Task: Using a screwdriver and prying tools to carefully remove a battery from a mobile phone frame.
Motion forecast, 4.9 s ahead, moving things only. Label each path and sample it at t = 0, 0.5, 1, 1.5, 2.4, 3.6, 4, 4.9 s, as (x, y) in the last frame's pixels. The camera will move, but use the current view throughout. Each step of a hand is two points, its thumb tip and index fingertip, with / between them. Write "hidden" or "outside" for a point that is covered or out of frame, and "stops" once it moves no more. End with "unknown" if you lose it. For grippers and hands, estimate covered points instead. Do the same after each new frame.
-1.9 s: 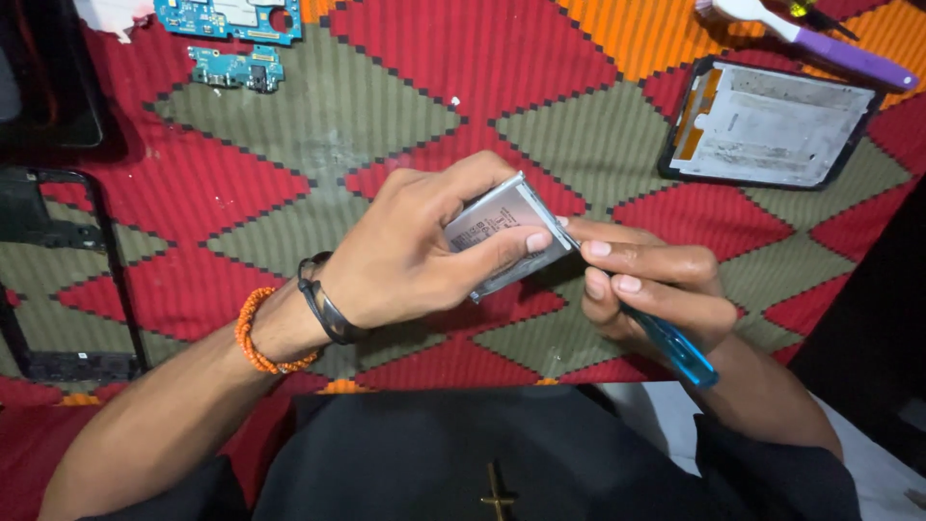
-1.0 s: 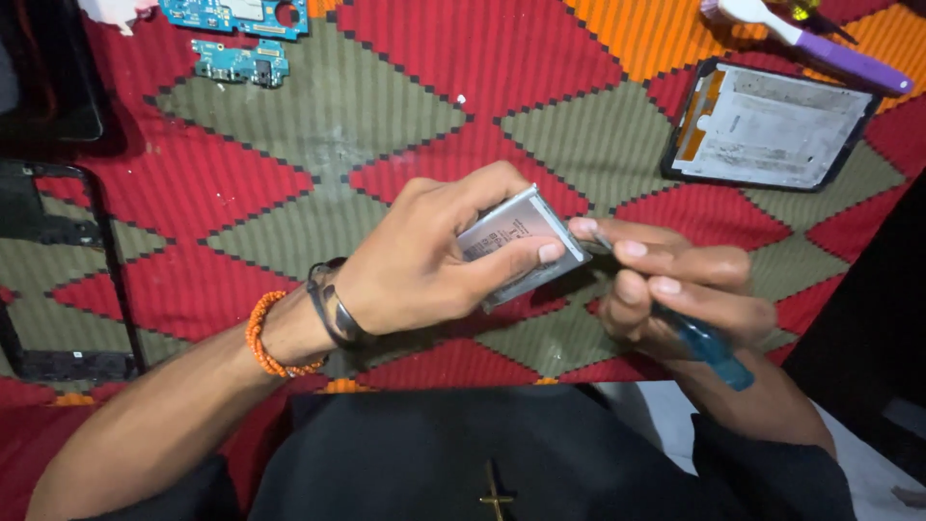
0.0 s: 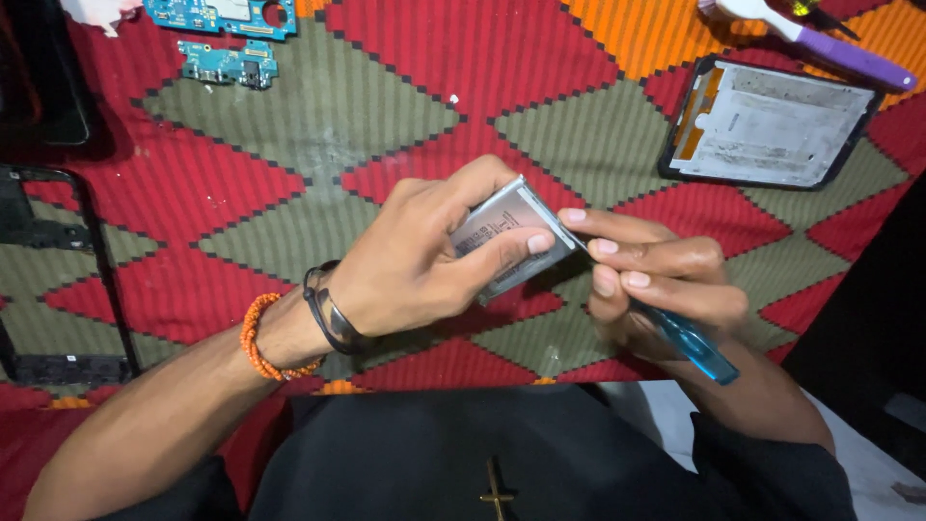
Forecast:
silver phone battery: (501, 240) (507, 249) (504, 240) (504, 238) (515, 249) stops
blue-handled screwdriver: (658, 317) (638, 303) (661, 318) (647, 320) (714, 285) (595, 191) stops
left hand: (541, 243)/(531, 217) (539, 247)/(532, 223) (544, 240)/(533, 219) (544, 239)/(531, 214) (553, 257)/(535, 229) (555, 267)/(546, 235) (554, 268)/(536, 241) (556, 275)/(542, 244)
right hand: (601, 275)/(640, 280) (585, 260)/(610, 264) (605, 280)/(649, 283) (599, 276)/(619, 279) (665, 261)/(685, 244) (571, 242)/(586, 237) (573, 242)/(586, 240) (592, 242)/(593, 227)

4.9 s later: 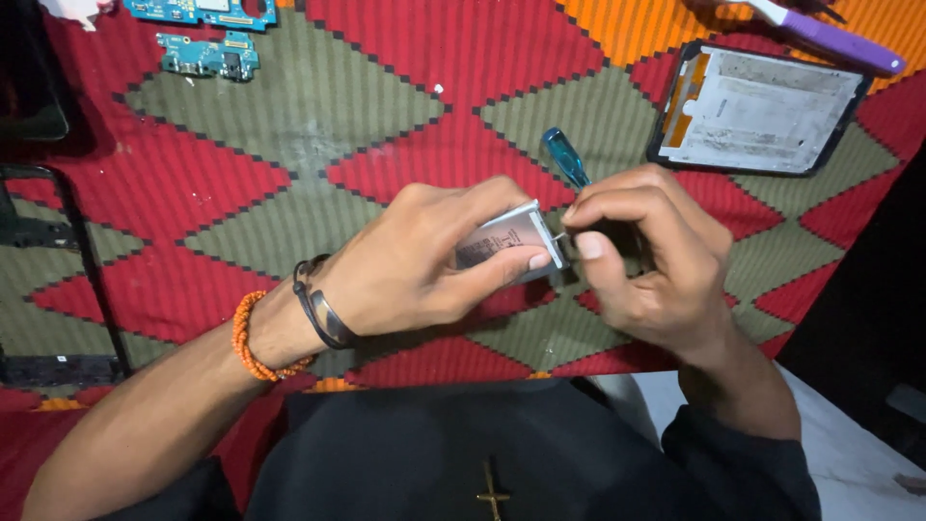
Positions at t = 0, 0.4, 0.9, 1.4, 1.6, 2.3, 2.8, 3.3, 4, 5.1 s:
silver phone battery: (501, 246) (501, 246) (503, 255) (504, 259) (502, 260) (532, 281) (505, 220) (489, 211) (500, 239) (511, 246)
thin clear adhesive strip: (560, 236) (555, 236) (561, 236) (571, 228) (572, 228) (635, 231) (586, 205) (587, 209) hidden hidden
left hand: (540, 263)/(527, 233) (540, 262)/(525, 237) (542, 270)/(522, 248) (540, 275)/(530, 248) (542, 278)/(528, 252) (546, 281)/(559, 279) (532, 225)/(510, 234) (526, 234)/(509, 243) (503, 259)/(508, 226) (514, 260)/(525, 251)
right hand: (577, 230)/(578, 215) (558, 230)/(564, 229) (573, 231)/(585, 220) (599, 219)/(608, 211) (605, 216)/(611, 214) (678, 210)/(672, 197) (657, 199)/(666, 197) (667, 204)/(650, 197) (627, 226)/(659, 207) (710, 171)/(694, 172)

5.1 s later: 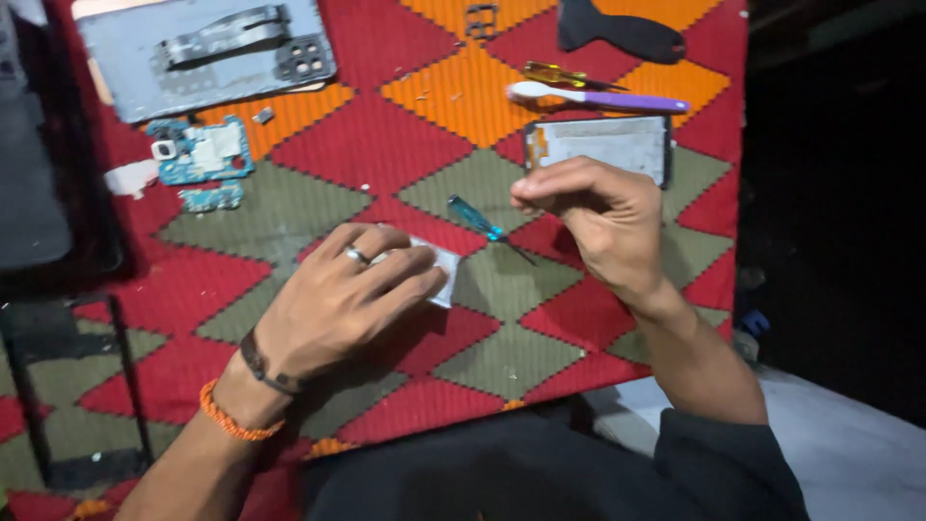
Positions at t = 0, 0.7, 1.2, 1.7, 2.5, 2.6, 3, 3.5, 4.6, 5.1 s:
blue-handled screwdriver: (489, 229) (489, 229) (489, 229) (489, 229) (525, 202) (533, 203) (506, 219) (511, 220) stops
left hand: (431, 280)/(436, 272) (435, 281)/(438, 275) (423, 267)/(429, 261) (438, 291)/(420, 253) (427, 273)/(395, 251) (433, 279)/(400, 248) (443, 278)/(415, 239) (461, 294)/(414, 238) stops
right hand: (551, 194)/(529, 195) (535, 202)/(532, 193) (849, 170)/(806, 191) unknown

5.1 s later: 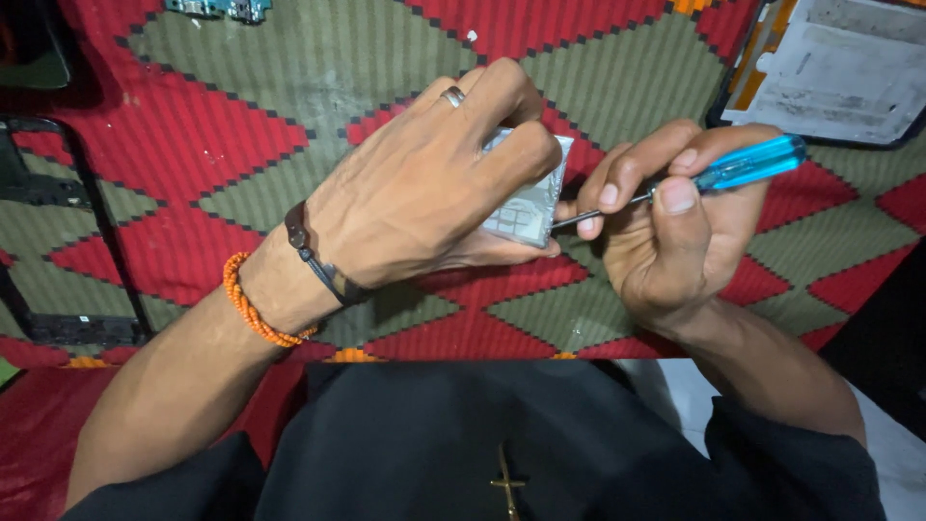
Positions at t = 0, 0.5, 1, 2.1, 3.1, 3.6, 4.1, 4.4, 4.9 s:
blue-handled screwdriver: (687, 181) (663, 178) (684, 179) (683, 180) (694, 207) (697, 218) (700, 216) (693, 212) (692, 214)
right hand: (667, 176)/(682, 168) (641, 179)/(652, 165) (665, 175)/(676, 168) (674, 185)/(674, 176) (689, 202)/(697, 193) (678, 213)/(693, 199) (683, 215)/(691, 205) (676, 207)/(686, 200) (675, 211)/(687, 203)

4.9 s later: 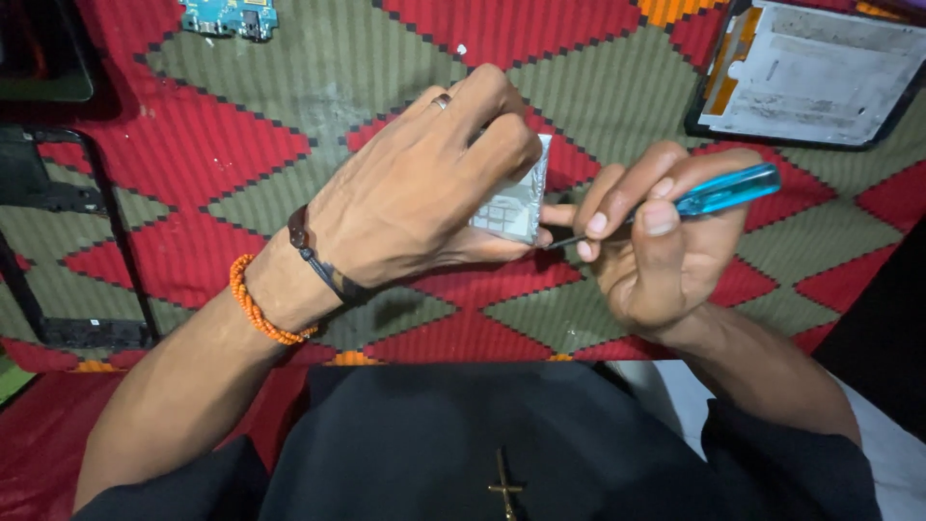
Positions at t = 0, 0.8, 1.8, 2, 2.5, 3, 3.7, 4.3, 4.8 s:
silver phone battery: (508, 192) (499, 185) (493, 174) (488, 164) (475, 142) (472, 136) (473, 138) (460, 142) (465, 146)
blue-handled screwdriver: (668, 207) (593, 244) (679, 216) (686, 205) (751, 172) (766, 131) outside (836, 265) outside
left hand: (555, 237)/(513, 158) (558, 240)/(498, 161) (545, 222)/(502, 130) (551, 237)/(521, 80) (489, 120)/(531, 80) (493, 115)/(522, 68) (507, 114)/(514, 70) (502, 120)/(513, 83) (506, 124)/(523, 87)
right hand: (652, 203)/(663, 197) (537, 225)/(547, 222) (652, 215)/(660, 236) (646, 195)/(637, 219) (654, 146)/(711, 157) (705, 116)/(694, 108) (873, 220)/(878, 203) (783, 236)/(783, 229) outside

